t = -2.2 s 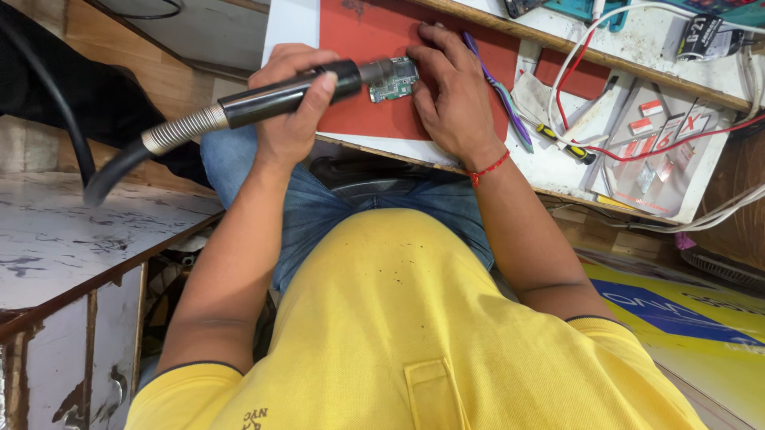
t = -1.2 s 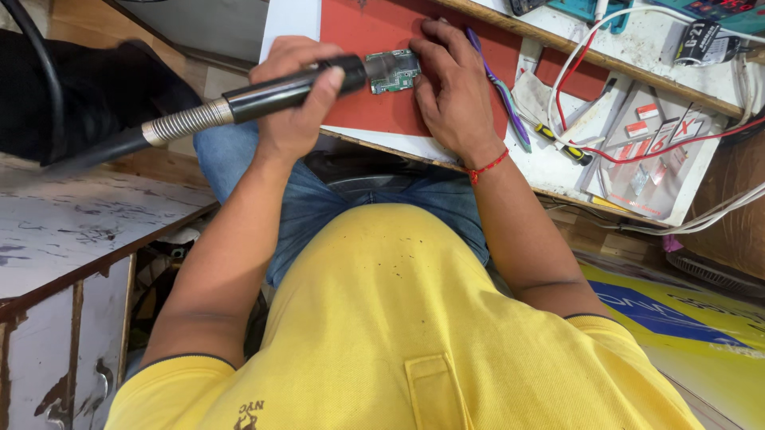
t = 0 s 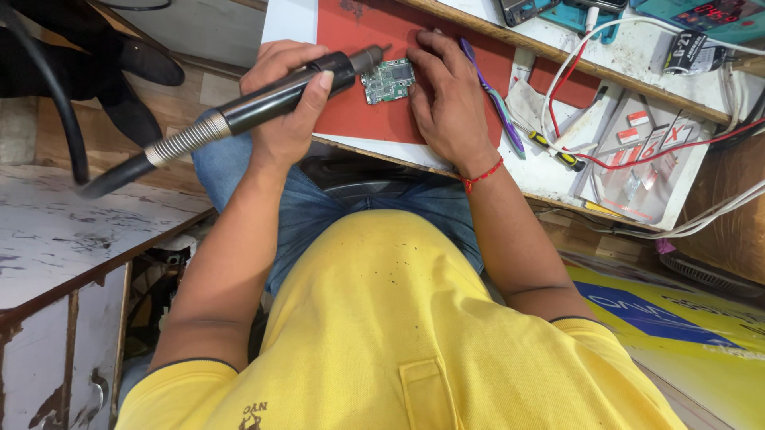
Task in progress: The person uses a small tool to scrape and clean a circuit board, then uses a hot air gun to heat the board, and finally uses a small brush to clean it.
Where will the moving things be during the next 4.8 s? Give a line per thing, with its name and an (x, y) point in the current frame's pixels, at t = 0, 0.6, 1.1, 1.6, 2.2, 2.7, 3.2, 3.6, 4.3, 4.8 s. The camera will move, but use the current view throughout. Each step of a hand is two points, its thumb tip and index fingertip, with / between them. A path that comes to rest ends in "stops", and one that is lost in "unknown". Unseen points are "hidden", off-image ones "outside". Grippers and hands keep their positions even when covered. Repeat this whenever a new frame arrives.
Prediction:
black hot air gun: (273, 103) (268, 105) (271, 101) (271, 109) (276, 108) (270, 97) (258, 99) (254, 110) (253, 106) (254, 112)
small green circuit board: (387, 81) (381, 80) (385, 77) (381, 75) (388, 78) (387, 77) (381, 72) (370, 75) stops
left hand: (336, 87)/(328, 62) (332, 88)/(326, 65) (334, 85)/(325, 62) (332, 87)/(324, 63) (338, 85)/(331, 66) (334, 81)/(328, 63) (320, 83)/(314, 64) (316, 94)/(313, 73) stops
right hand: (414, 88)/(410, 51) (407, 86)/(399, 51) (410, 83)/(405, 47) (409, 81)/(404, 46) (416, 81)/(408, 41) (415, 81)/(407, 49) (409, 79)/(402, 47) (400, 85)/(392, 48) stops

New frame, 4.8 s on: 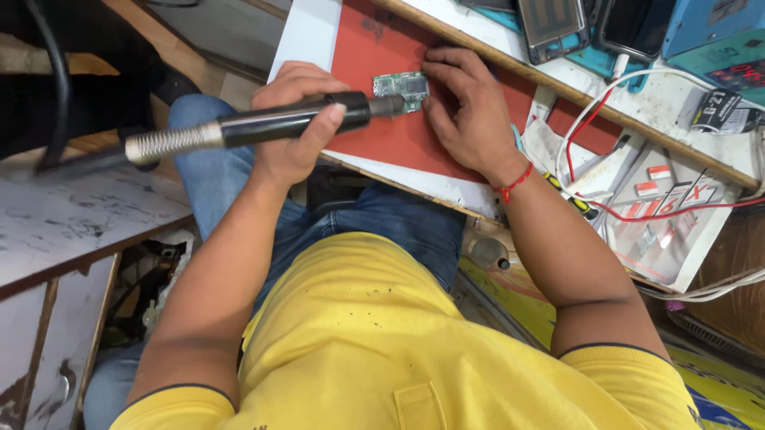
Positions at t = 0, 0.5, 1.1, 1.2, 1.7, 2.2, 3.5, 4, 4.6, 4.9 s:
black hot air gun: (275, 122) (264, 114) (257, 117) (256, 115) (251, 109) (262, 125) (242, 107) (257, 119) (262, 124) (280, 128)
left hand: (340, 103)/(337, 85) (333, 101)/(329, 80) (320, 99)/(324, 84) (318, 97)/(323, 84) (312, 90)/(315, 74) (324, 100)/(322, 79) (322, 97)/(316, 68) (330, 110)/(323, 74) (342, 129)/(338, 91) (355, 138)/(349, 94)
right hand: (429, 97)/(425, 61) (424, 100)/(419, 64) (421, 98)/(419, 65) (422, 99)/(421, 66) (418, 101)/(414, 68) (426, 99)/(420, 67) (421, 112)/(419, 62) (427, 111)/(418, 62) (428, 103)/(418, 67) (428, 100)/(418, 67)

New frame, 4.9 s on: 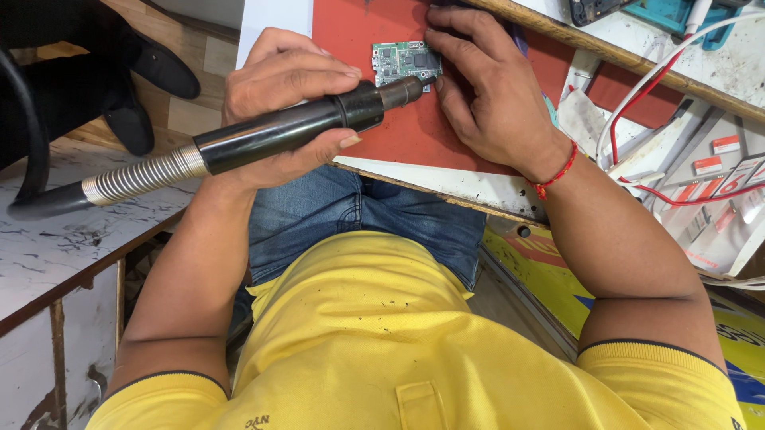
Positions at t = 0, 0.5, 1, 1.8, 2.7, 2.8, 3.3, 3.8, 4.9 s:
black hot air gun: (268, 133) (250, 131) (248, 130) (233, 125) (245, 122) (245, 116) (238, 120) (218, 116) (234, 129)
left hand: (358, 139)/(349, 85) (347, 135)/(338, 84) (344, 132)/(337, 84) (328, 106)/(316, 60) (338, 116)/(327, 64) (334, 112)/(325, 64) (325, 109)/(316, 61) (312, 100)/(307, 61) (323, 111)/(314, 71)
right hand: (445, 80)/(432, 40) (444, 81)/(432, 40) (442, 81)/(431, 42) (441, 84)/(437, 36) (432, 93)/(427, 49) (432, 92)/(427, 50) (435, 88)/(432, 45) (435, 105)/(433, 46) (440, 89)/(437, 40)

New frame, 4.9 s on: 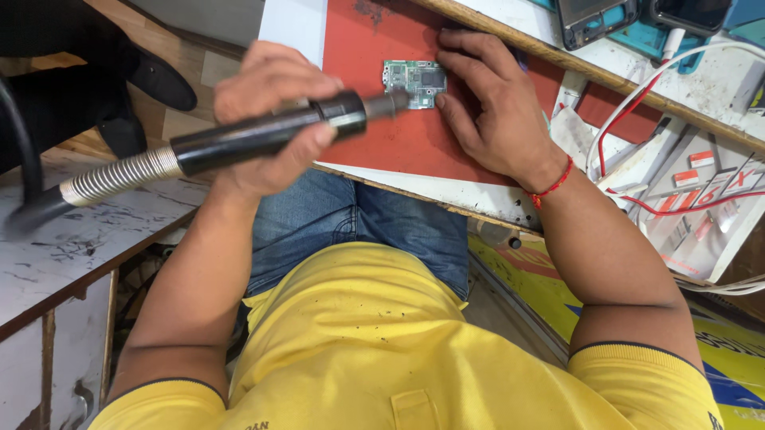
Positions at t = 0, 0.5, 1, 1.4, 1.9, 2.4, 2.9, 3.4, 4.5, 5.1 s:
black hot air gun: (246, 139) (247, 132) (254, 134) (254, 133) (252, 130) (250, 128) (260, 135) (253, 129) (223, 117) (237, 132)
small green circuit board: (414, 84) (408, 95) (400, 95) (401, 92) (406, 86) (401, 85) (401, 89) (400, 89) (412, 78) (411, 84)
left hand: (332, 123)/(324, 85) (334, 118)/(330, 81) (344, 136)/(340, 89) (343, 134)/(339, 92) (338, 125)/(332, 82) (341, 124)/(336, 82) (342, 128)/(335, 80) (340, 124)/(336, 80) (311, 101)/(308, 69) (314, 112)/(310, 75)
right hand: (442, 104)/(440, 58) (442, 109)/(432, 68) (437, 107)/(430, 66) (435, 104)/(430, 66) (439, 101)/(435, 60) (435, 102)/(435, 66) (437, 103)/(433, 63) (436, 102)/(434, 64) (420, 110)/(427, 53) (425, 113)/(428, 58)

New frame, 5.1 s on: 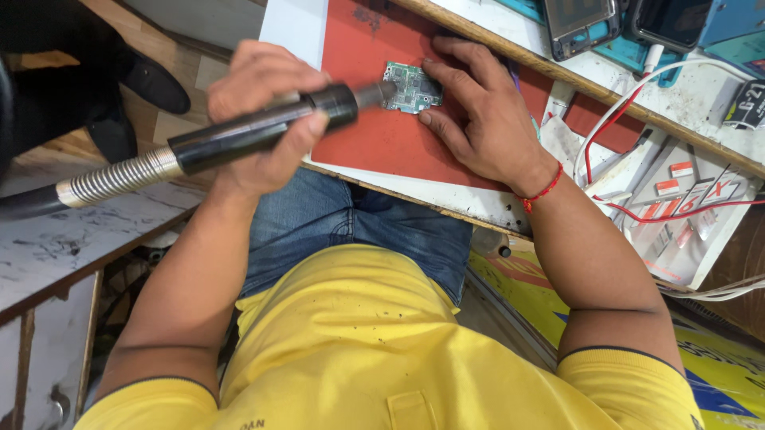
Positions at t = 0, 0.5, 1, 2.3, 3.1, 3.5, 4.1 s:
black hot air gun: (241, 134) (256, 139) (252, 132) (250, 118) (269, 136) (266, 130) (243, 121)
left hand: (317, 115)/(314, 79) (325, 122)/(322, 90) (330, 121)/(330, 90) (329, 106)/(321, 72) (344, 114)/(334, 75) (344, 123)/(338, 82) (316, 97)/(309, 66)
right hand: (424, 117)/(427, 63) (432, 128)/(433, 71) (435, 120)/(436, 64) (436, 102)/(439, 58) (433, 106)/(433, 59) (433, 106)/(433, 59) (433, 99)/(436, 55)

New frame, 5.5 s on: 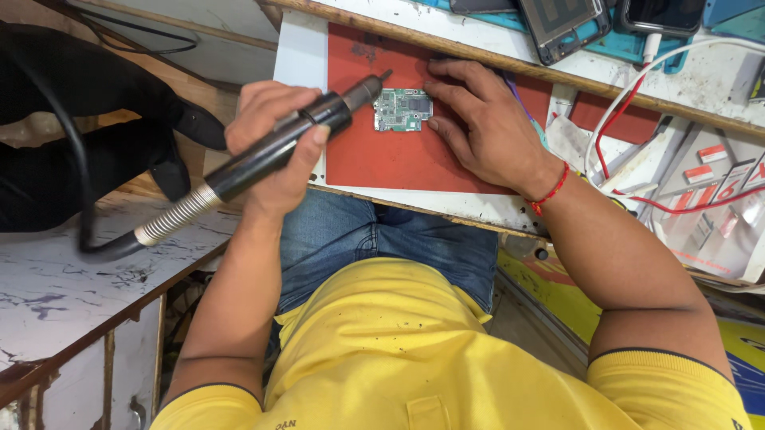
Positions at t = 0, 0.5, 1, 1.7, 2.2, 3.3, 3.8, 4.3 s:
black hot air gun: (263, 156) (266, 156) (268, 165) (270, 160) (272, 166) (269, 170) (302, 107) outside
left hand: (330, 137)/(320, 107) (338, 148)/(332, 117) (336, 145)/(330, 114) (343, 150)/(335, 115) (343, 160)/(333, 124) (349, 162)/(337, 123) (223, 125)/(243, 97) outside
right hand: (433, 124)/(426, 82) (433, 125)/(425, 84) (432, 124)/(426, 85) (433, 123)/(429, 81) (434, 124)/(429, 83) (415, 145)/(416, 83) (433, 124)/(461, 55) (445, 130)/(469, 61)

